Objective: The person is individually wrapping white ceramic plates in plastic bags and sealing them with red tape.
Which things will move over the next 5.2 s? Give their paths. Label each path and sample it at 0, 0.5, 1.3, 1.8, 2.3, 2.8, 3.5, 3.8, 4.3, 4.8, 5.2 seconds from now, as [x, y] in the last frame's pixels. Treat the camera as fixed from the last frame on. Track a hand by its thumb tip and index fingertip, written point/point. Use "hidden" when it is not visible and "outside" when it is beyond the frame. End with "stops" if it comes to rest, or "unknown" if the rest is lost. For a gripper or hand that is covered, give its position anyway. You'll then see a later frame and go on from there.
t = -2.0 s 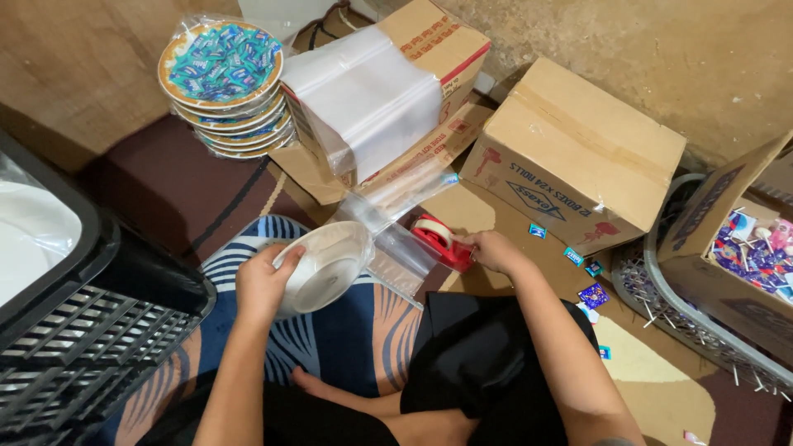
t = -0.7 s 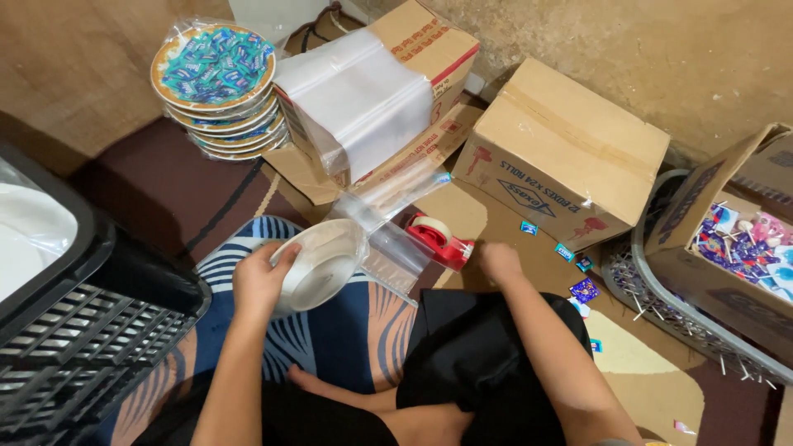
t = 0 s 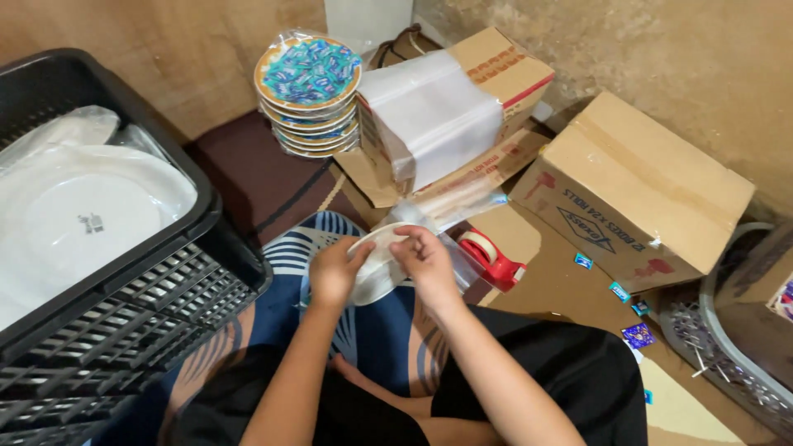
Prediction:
white plate in clear plastic bag: [378, 264] [376, 266] [381, 265] [384, 261] [386, 262] [385, 261] [392, 271] [400, 270] [374, 276] [372, 283] [372, 271]
left hand: [372, 242]/[366, 245] [377, 255]/[375, 241] [375, 257]/[377, 239] [373, 243]/[375, 240] [372, 247]/[372, 243] [373, 245]/[372, 239] [362, 306]/[354, 252] [348, 271]/[351, 256] [353, 248]/[354, 238] [368, 269]/[366, 252] [355, 248]/[368, 232]
right hand: [394, 247]/[396, 231] [379, 242]/[388, 246] [379, 248]/[392, 254] [384, 259]/[401, 265] [380, 268]/[398, 284] [382, 271]/[386, 247] [419, 249]/[412, 235] [452, 262]/[451, 249] [435, 282]/[425, 257] [384, 261]/[369, 249] [389, 236]/[377, 232]

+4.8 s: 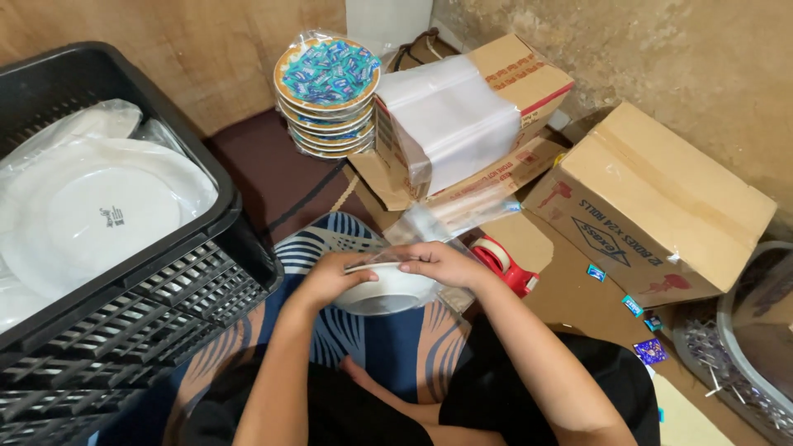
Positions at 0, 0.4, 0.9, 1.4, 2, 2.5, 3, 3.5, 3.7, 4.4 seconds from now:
white plate in clear plastic bag: [385, 287] [385, 275] [393, 273] [398, 276] stops
left hand: [382, 274]/[379, 256] [369, 251]/[383, 236] [368, 259]/[384, 248] stops
right hand: [398, 266]/[384, 253] [404, 241]/[392, 236] [452, 227]/[442, 212] [517, 271]/[516, 267] [507, 272]/[515, 273] [514, 271]/[527, 259] [521, 276]/[513, 272] [534, 288]/[518, 274] [536, 294]/[520, 278] [513, 285]/[498, 271]

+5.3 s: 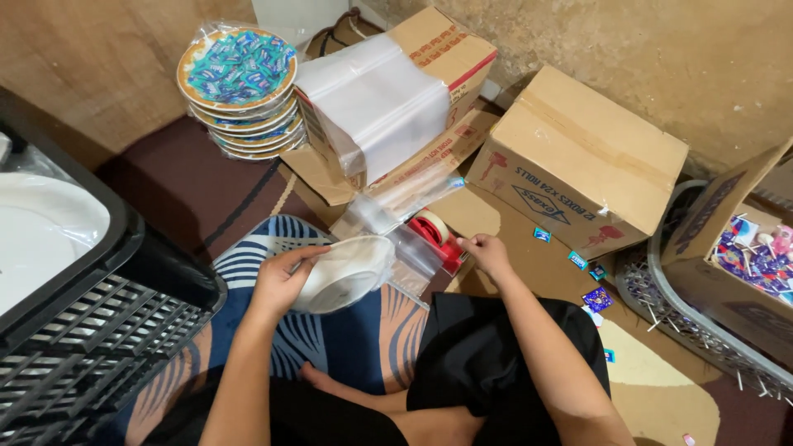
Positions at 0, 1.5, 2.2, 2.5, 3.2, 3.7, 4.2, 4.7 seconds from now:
left hand: [311, 259]/[326, 248] [312, 255]/[327, 245] [313, 254]/[327, 245] [313, 254]/[327, 244] [313, 255]/[327, 245] [312, 253]/[325, 243] [312, 256]/[328, 244] [336, 261]/[355, 253]
right hand: [460, 240]/[469, 247] [451, 245]/[443, 238] [470, 255]/[474, 253] [472, 261]/[474, 262] [467, 265]/[467, 269] [470, 266]/[478, 271] [475, 268]/[486, 270] [411, 251]/[405, 258]

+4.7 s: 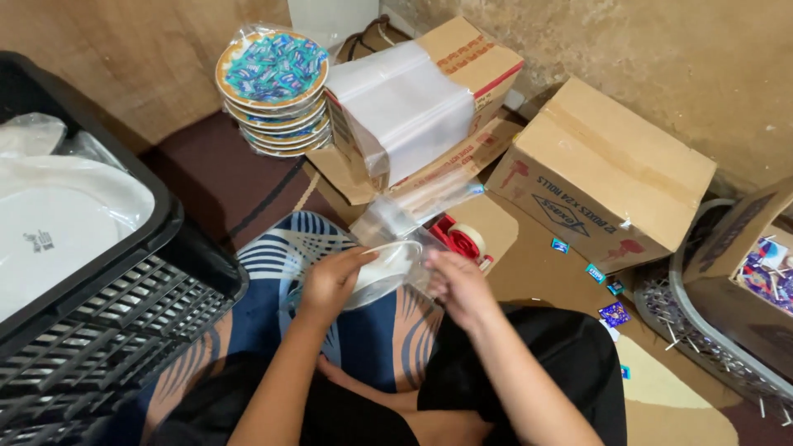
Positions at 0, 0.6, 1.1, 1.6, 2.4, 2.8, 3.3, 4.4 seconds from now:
white plate in clear plastic bag: [378, 273] [375, 274] [378, 271] [379, 272] [372, 278] [375, 273] [367, 276] [356, 274]
left hand: [358, 261]/[377, 254] [367, 259]/[384, 255] [359, 257]/[378, 258] [359, 259]/[378, 259] [361, 276]/[352, 232] [335, 252]/[340, 239] [352, 260]/[348, 241] [339, 255]/[350, 238]
right hand: [432, 255]/[425, 262] [383, 257]/[382, 277] [381, 270]/[381, 295] [381, 276]/[377, 295] [384, 262]/[383, 250] [425, 248]/[420, 249] [407, 250]/[410, 220] [365, 241]/[353, 240]

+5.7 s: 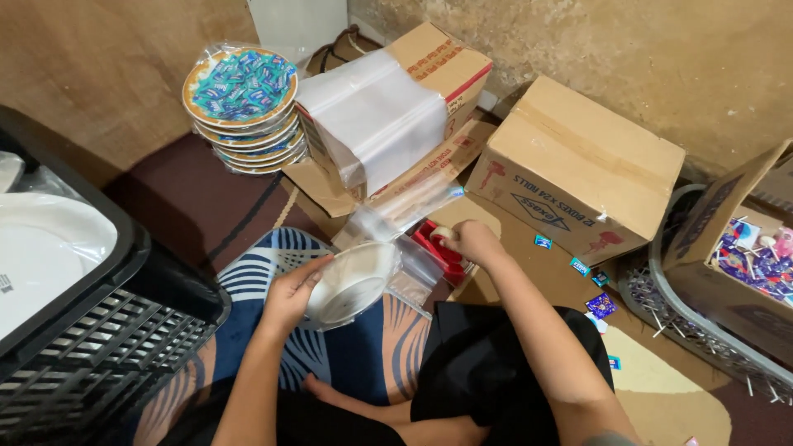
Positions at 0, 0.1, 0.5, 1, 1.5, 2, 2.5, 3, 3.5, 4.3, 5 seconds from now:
right hand: [443, 244]/[455, 243] [444, 242]/[459, 243] [450, 242]/[457, 239] [473, 239]/[467, 234] [455, 255]/[453, 240] [453, 259]/[458, 255] [453, 255]/[436, 245] [452, 257]/[441, 250] [450, 259]/[443, 253] [455, 248]/[461, 252] [459, 266]/[448, 258]

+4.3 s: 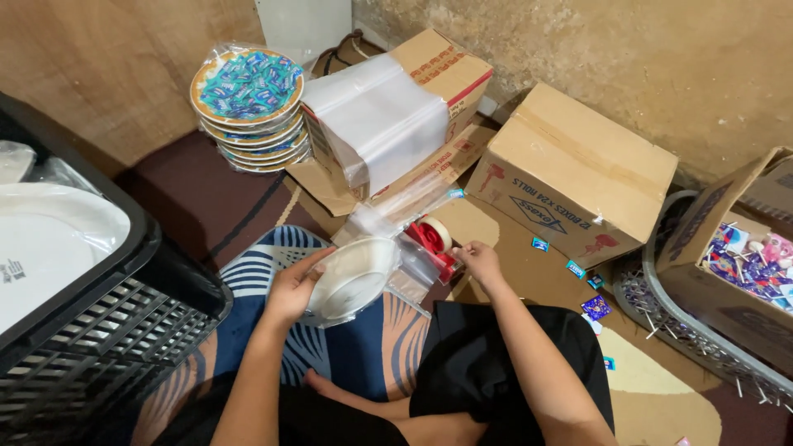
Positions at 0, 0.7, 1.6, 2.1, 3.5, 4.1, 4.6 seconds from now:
left hand: [323, 262]/[332, 245] [322, 262]/[332, 245] [321, 264]/[332, 246] [325, 263]/[338, 247] [326, 272]/[351, 253] stops
right hand: [455, 249]/[461, 253] [459, 266]/[448, 259] [459, 276]/[463, 276] [450, 246]/[444, 242] [368, 276]/[369, 287] [368, 283]/[370, 291] [366, 281]/[369, 300]

